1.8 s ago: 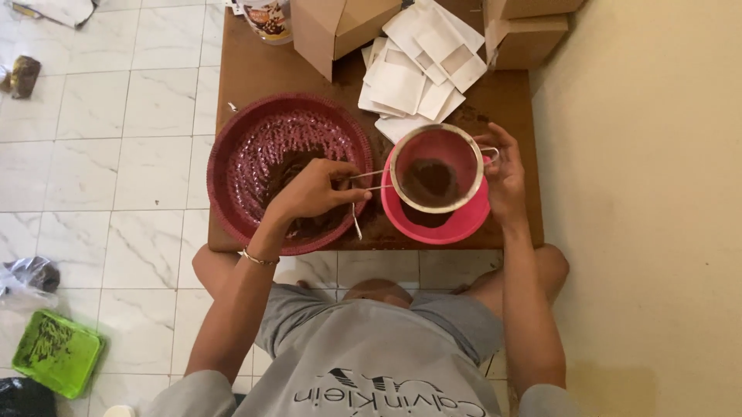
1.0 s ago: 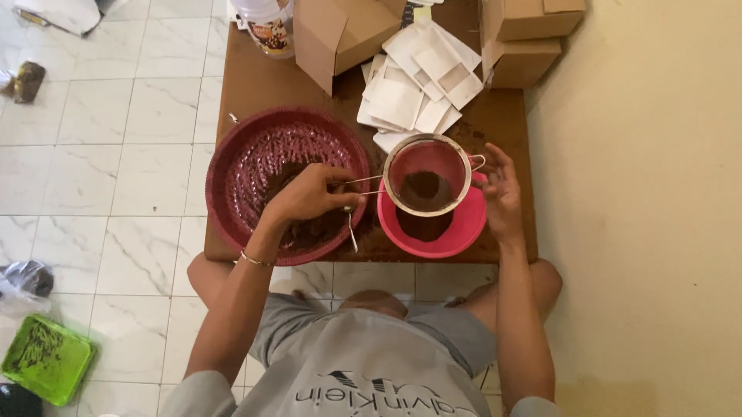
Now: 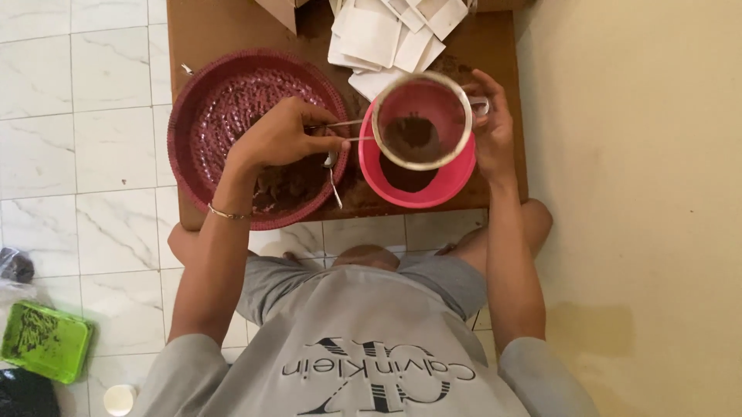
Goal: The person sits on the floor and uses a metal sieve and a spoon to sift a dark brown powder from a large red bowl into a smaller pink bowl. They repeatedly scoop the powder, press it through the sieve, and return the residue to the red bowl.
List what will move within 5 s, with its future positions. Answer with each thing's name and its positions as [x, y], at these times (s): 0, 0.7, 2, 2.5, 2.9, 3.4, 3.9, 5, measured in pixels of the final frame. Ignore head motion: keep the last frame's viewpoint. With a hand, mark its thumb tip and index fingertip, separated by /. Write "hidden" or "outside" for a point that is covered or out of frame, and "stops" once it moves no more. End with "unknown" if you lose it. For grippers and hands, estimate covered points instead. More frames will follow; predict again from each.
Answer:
round metal sieve: [421, 120] [421, 116] [417, 102] [423, 99] [442, 84] [460, 93] [461, 85] [475, 94]
left hand: [339, 148]/[338, 143] [339, 145]/[339, 135] [334, 131]/[335, 125] [339, 126]/[339, 118] [357, 113]/[359, 101] [371, 112]/[368, 106] [372, 110]/[376, 100] [382, 114]/[384, 107]
right hand: [474, 108]/[475, 74] [488, 121]/[473, 73] [488, 107]/[470, 59] [494, 110]/[474, 57] [515, 99]/[497, 48] [530, 98]/[514, 49] [535, 98]/[517, 47] [548, 112]/[526, 63]

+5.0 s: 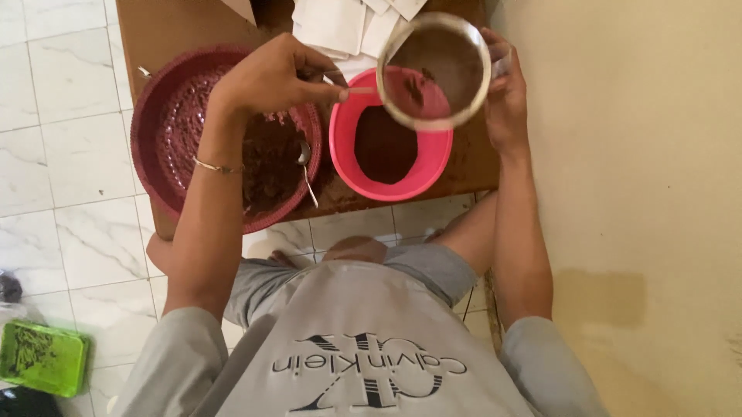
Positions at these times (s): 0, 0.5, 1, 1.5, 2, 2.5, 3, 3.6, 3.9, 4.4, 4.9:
round metal sieve: [432, 72] [430, 83] [426, 69] [414, 94] [408, 85] [392, 75] [390, 92] [390, 99] [395, 106] [375, 97] [213, 147]
left hand: [338, 102]/[341, 94] [339, 109]/[337, 96] [332, 106]/[334, 99] [325, 124]/[331, 111] [320, 118]/[316, 111] [307, 113]/[306, 103] [308, 123]/[306, 112] [310, 126]/[307, 120] [307, 128]/[308, 120] [311, 153]/[309, 139] [217, 209]/[213, 208]
right hand: [508, 84]/[485, 33] [508, 94]/[486, 35] [510, 95]/[488, 36] [491, 95]/[468, 36] [482, 95]/[460, 37] [474, 94]/[453, 37] [467, 100]/[445, 42] [462, 104]/[447, 46] [465, 109]/[450, 44] [480, 165]/[473, 128] [329, 209]/[337, 211]

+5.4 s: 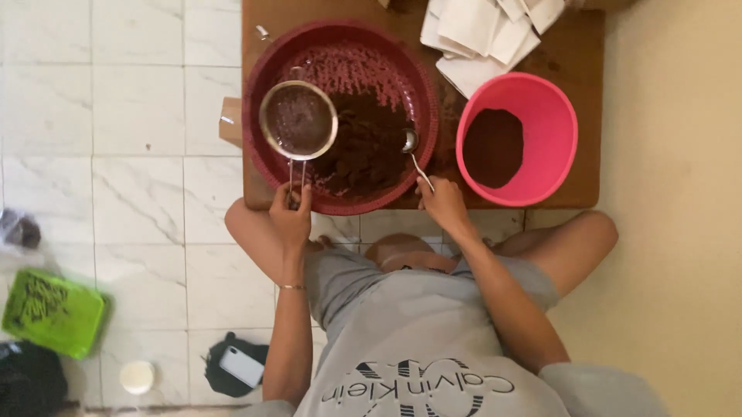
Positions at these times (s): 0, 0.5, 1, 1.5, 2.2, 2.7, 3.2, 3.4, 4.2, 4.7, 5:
round metal sieve: [298, 120] [320, 110] [328, 116] [330, 118] [325, 117] [344, 118] [307, 123] [298, 124] [296, 108] [291, 111] [286, 107]
metal spoon: [416, 161] [427, 140] [415, 160] [419, 152] [422, 151] [364, 124] [390, 112] [370, 102] [360, 92] [332, 101] [347, 107]
left hand: [305, 187]/[300, 185] [319, 178]/[317, 177] [320, 181]/[320, 179] [322, 182]/[321, 179] [319, 183]/[318, 181] [333, 188]/[329, 185] [306, 189]/[303, 187] [300, 190]/[298, 188] [300, 175]/[299, 172] stops
right hand: [418, 180]/[419, 196] [432, 155]/[430, 152] [425, 181]/[418, 178] [429, 179]/[422, 168] [434, 178]/[425, 169] [387, 158]/[378, 138] [408, 143]/[398, 126] [392, 123]/[383, 111] [376, 102]/[373, 102] [342, 108]/[343, 111] [373, 120]/[361, 112]

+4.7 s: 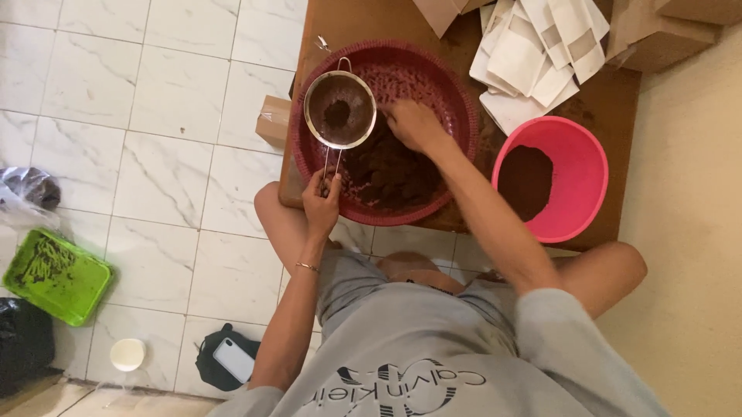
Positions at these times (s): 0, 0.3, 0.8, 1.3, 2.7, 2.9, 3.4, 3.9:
round metal sieve: [340, 111] [336, 108] [329, 106] [309, 100] [345, 78] [347, 79] [347, 89] [355, 103]
metal spoon: [380, 108] [394, 116] [368, 110] [380, 91] [356, 146] [364, 143] [386, 134] [404, 118]
left hand: [337, 174]/[335, 169] [335, 173]/[334, 167] [333, 169]/[330, 164] [318, 165]/[318, 160] [320, 160]/[320, 150] [321, 159]/[321, 149] [325, 162]/[325, 156] [331, 175]/[332, 169]
right hand: [389, 116]/[388, 119] [417, 132]/[405, 123] [377, 120]/[377, 122] [395, 110]/[387, 105] [377, 159]/[371, 154] [364, 135]/[359, 128] [402, 160]/[395, 148] [421, 140]/[411, 127]

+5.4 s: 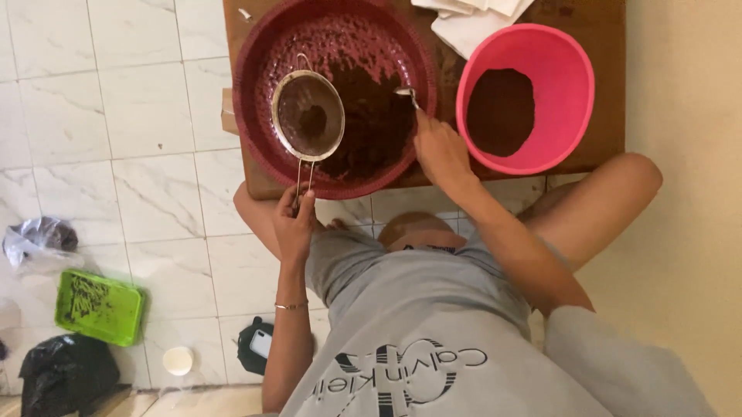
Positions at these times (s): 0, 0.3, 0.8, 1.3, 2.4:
round metal sieve: [307, 116] [316, 111] [338, 109] [446, 78] [577, 35]
metal spoon: [414, 102] [410, 129] [409, 147] [423, 152] [423, 152]
left hand: [310, 194]/[310, 185] [315, 191]/[316, 182] [330, 186]/[331, 180] [399, 158]/[393, 142] [470, 85]/[475, 74]
right hand: [421, 136]/[419, 113] [411, 163]/[412, 143] [404, 189]/[422, 151] [546, 128]/[556, 88] [687, 29]/outside

